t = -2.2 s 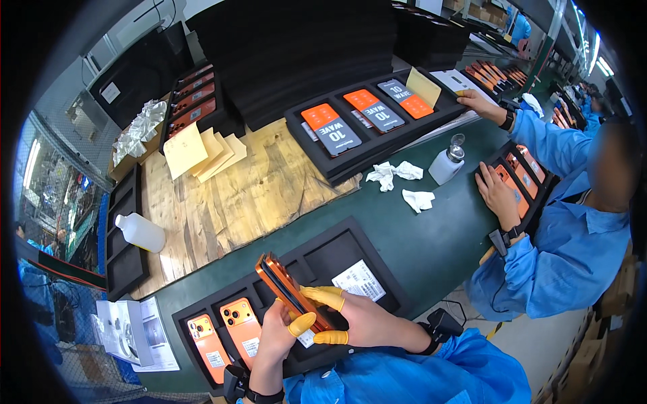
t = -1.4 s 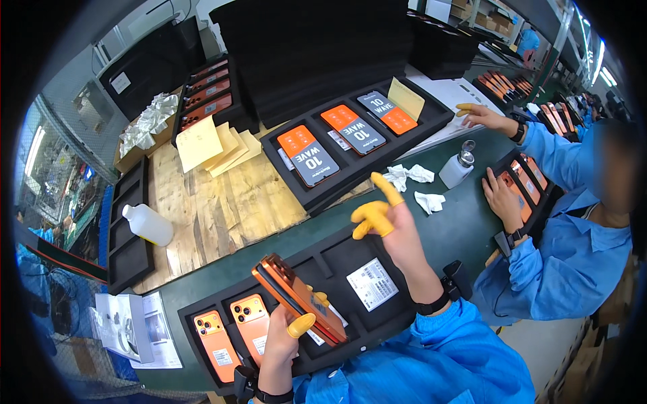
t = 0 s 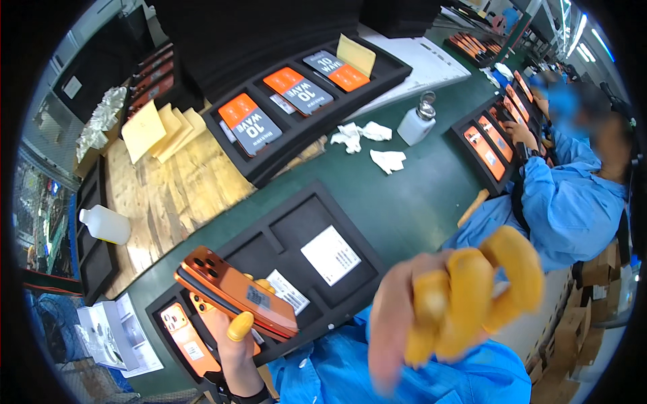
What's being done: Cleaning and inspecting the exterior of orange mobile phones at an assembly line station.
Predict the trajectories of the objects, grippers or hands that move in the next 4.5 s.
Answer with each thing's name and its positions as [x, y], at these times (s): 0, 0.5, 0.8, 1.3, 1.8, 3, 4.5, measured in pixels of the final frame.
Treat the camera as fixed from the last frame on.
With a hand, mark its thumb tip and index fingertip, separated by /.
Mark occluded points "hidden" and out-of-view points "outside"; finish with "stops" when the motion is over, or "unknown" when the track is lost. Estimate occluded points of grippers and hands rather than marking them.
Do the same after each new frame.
orange phone: [241, 289] [251, 276] [251, 273] [222, 248] [217, 237] [207, 256] [213, 255]
orange phone: [231, 305] [239, 290] [241, 285] [227, 264] [222, 251] [214, 267] [212, 277]
left hand: [247, 317]/[238, 275] [261, 302]/[253, 268] [262, 292]/[256, 262] [180, 255]/[229, 231] [181, 254]/[229, 230] [180, 272]/[220, 237] [175, 279]/[197, 237]
right hand: [538, 277]/[519, 294] [346, 254]/[337, 240] [298, 289]/[287, 257] [255, 276]/[243, 236] [242, 260]/[232, 221] [233, 270]/[219, 236] [382, 134]/[382, 123]

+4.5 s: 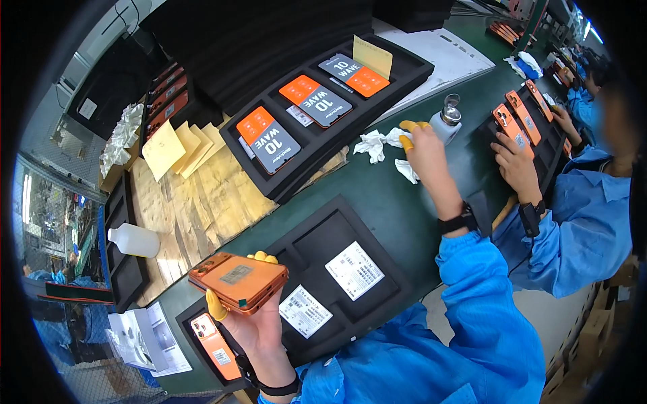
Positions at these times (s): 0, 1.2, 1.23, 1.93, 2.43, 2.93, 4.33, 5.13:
orange phone: [239, 275] [240, 261] [238, 264] [239, 279] [234, 278] [240, 273] [232, 285] [236, 290]
orange phone: [239, 295] [245, 272] [240, 276] [247, 291] [238, 297] [248, 282] [232, 300] [246, 303]
crumpled white wipe: [399, 137] [254, 274] [244, 281] [263, 270] [240, 304] [309, 238] [232, 315] [254, 293]
left hand: [203, 299]/[223, 257] [217, 279]/[254, 242] [216, 283]/[252, 243] [210, 299]/[239, 257] [212, 305]/[231, 264] [207, 297]/[238, 259] [218, 305]/[242, 270] [209, 310]/[230, 270]
right hand: [407, 139]/[405, 129] [312, 249]/[303, 229] [291, 268]/[279, 248] [283, 286]/[263, 267] [269, 303]/[249, 294] [319, 237]/[314, 223] [265, 312]/[245, 299] [272, 291]/[260, 282]

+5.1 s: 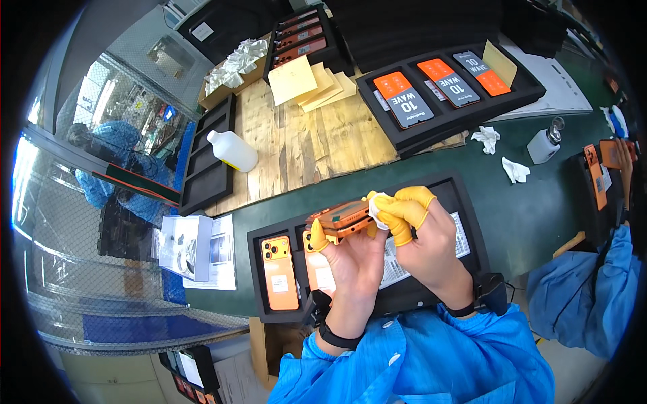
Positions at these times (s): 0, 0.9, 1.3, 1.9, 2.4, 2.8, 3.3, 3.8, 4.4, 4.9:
orange phone: [342, 214] [308, 206] [274, 254] [255, 294] [258, 301] [258, 302] [265, 300] [286, 314] [291, 308] [286, 307]
orange phone: [346, 229] [311, 218] [291, 259] [252, 285] [257, 289] [256, 292] [269, 290] [298, 306] [305, 302] [299, 303]
crumpled white wipe: [378, 210] [392, 212] [395, 217] [437, 199] [506, 192] [504, 191] [396, 229] [283, 263] [295, 249] [282, 267]
left hand: [307, 223]/[340, 195] [280, 217]/[314, 190] [276, 262]/[274, 245] [258, 302]/[263, 312] [272, 310]/[269, 321] [273, 304]/[273, 331] [281, 307]/[281, 329] [291, 317]/[299, 341] [292, 318]/[302, 336] [286, 303]/[299, 322]
right hand: [387, 219]/[387, 202] [398, 216]/[399, 202] [404, 218]/[405, 204] [446, 199]/[446, 189] [511, 191]/[511, 183] [513, 193]/[512, 184] [417, 234]/[414, 218] [316, 273]/[295, 253] [319, 258]/[298, 244] [308, 269]/[282, 263]

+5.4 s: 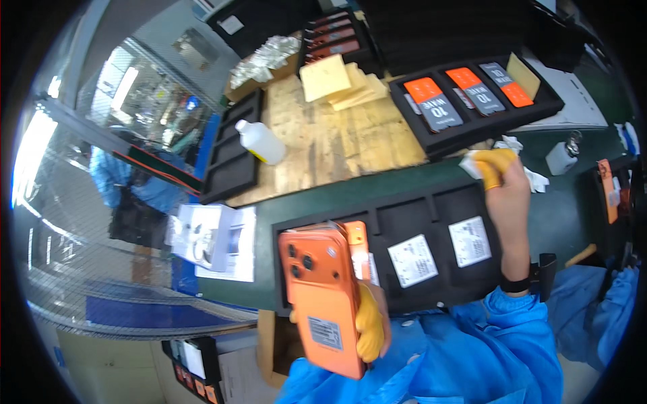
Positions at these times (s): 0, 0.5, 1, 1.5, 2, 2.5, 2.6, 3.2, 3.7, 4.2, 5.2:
orange phone: [321, 301] [403, 239] [475, 215] [453, 207] [465, 196] stops
orange phone: [351, 283] [392, 245] [383, 232] [403, 213] [418, 205] stops
orange phone: [299, 267] [299, 267] [299, 267] [299, 267] [299, 267] [315, 263] [315, 263] [335, 249] [352, 236] [357, 231] [348, 237]
orange phone: [358, 252] [358, 252] [358, 252] [358, 252] [358, 252] [360, 257] [359, 256] [333, 245] [352, 235] [358, 230] [351, 234]
crumpled white wipe: [471, 165] [534, 179] stops
left hand: [290, 326]/[345, 317] [416, 270]/[405, 234] [388, 245]/[389, 228] [394, 224]/[385, 220] [310, 273]/[290, 258] [335, 278]/[316, 248] [336, 277]/[313, 246] [343, 263]/[322, 222] [355, 242]/[340, 211] [364, 260]/[349, 218] [371, 280]/[345, 221]
right hand: [479, 170]/[479, 159] [464, 260]/[472, 204] [490, 240]/[488, 212] [482, 221]/[483, 198] [505, 205]/[504, 186] [363, 267]/[369, 249] [361, 266]/[368, 252] [343, 254]/[354, 201] [346, 221]/[358, 193] [351, 217]/[365, 183] [342, 246]/[352, 196]

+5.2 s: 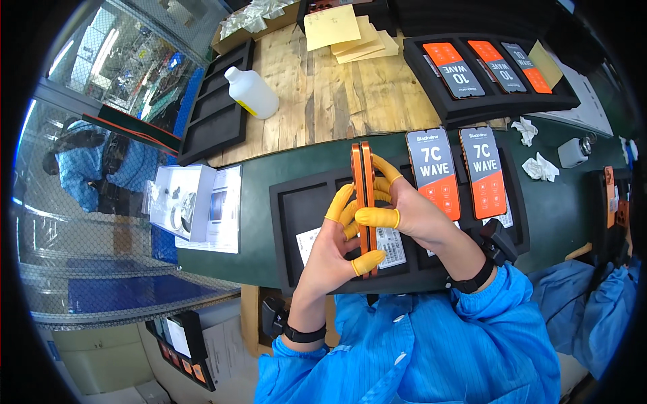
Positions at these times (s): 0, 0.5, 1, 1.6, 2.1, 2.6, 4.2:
orange phone: [359, 207] [368, 219] [369, 231] [357, 241] [363, 265] [370, 278] [356, 207]
orange phone: [369, 206] [383, 219] [383, 232] [364, 246] [371, 269] [379, 280] [360, 199]
left hand: [382, 259]/[352, 187] [380, 252]/[343, 178] [380, 252]/[348, 184] [359, 211]/[354, 196] [365, 247]/[362, 246] [370, 268]/[365, 260] [329, 180]/[369, 175]
right hand: [354, 219]/[361, 159] [368, 259]/[365, 168] [380, 256]/[365, 184] [376, 250]/[355, 267] [381, 272]/[366, 301] [387, 299]/[376, 287] [383, 245]/[379, 186]

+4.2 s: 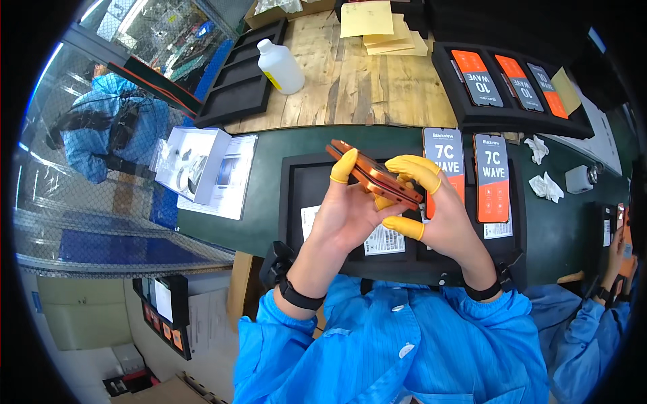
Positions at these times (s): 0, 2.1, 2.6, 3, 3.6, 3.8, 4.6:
orange phone: [370, 183] [346, 167] [411, 158] [376, 169] [366, 176] [361, 178] [354, 164]
orange phone: [377, 172] [350, 150] [413, 144] [379, 152] [367, 158] [361, 160] [353, 152]
crumpled white wipe: [552, 188] [586, 180] [497, 154] [435, 162] [422, 163] [418, 163] [450, 153]
left hand: [348, 155]/[385, 158] [317, 147]/[337, 128] [369, 132]/[404, 130] [355, 148]/[383, 135] [344, 157]/[373, 139] [338, 162]/[367, 140] [302, 154]/[353, 143]
right hand: [389, 226]/[394, 168] [597, 188]/[601, 184] [518, 167]/[525, 149] [440, 174]/[443, 158] [422, 183]/[424, 167] [417, 187]/[420, 167] [457, 168]/[461, 156]

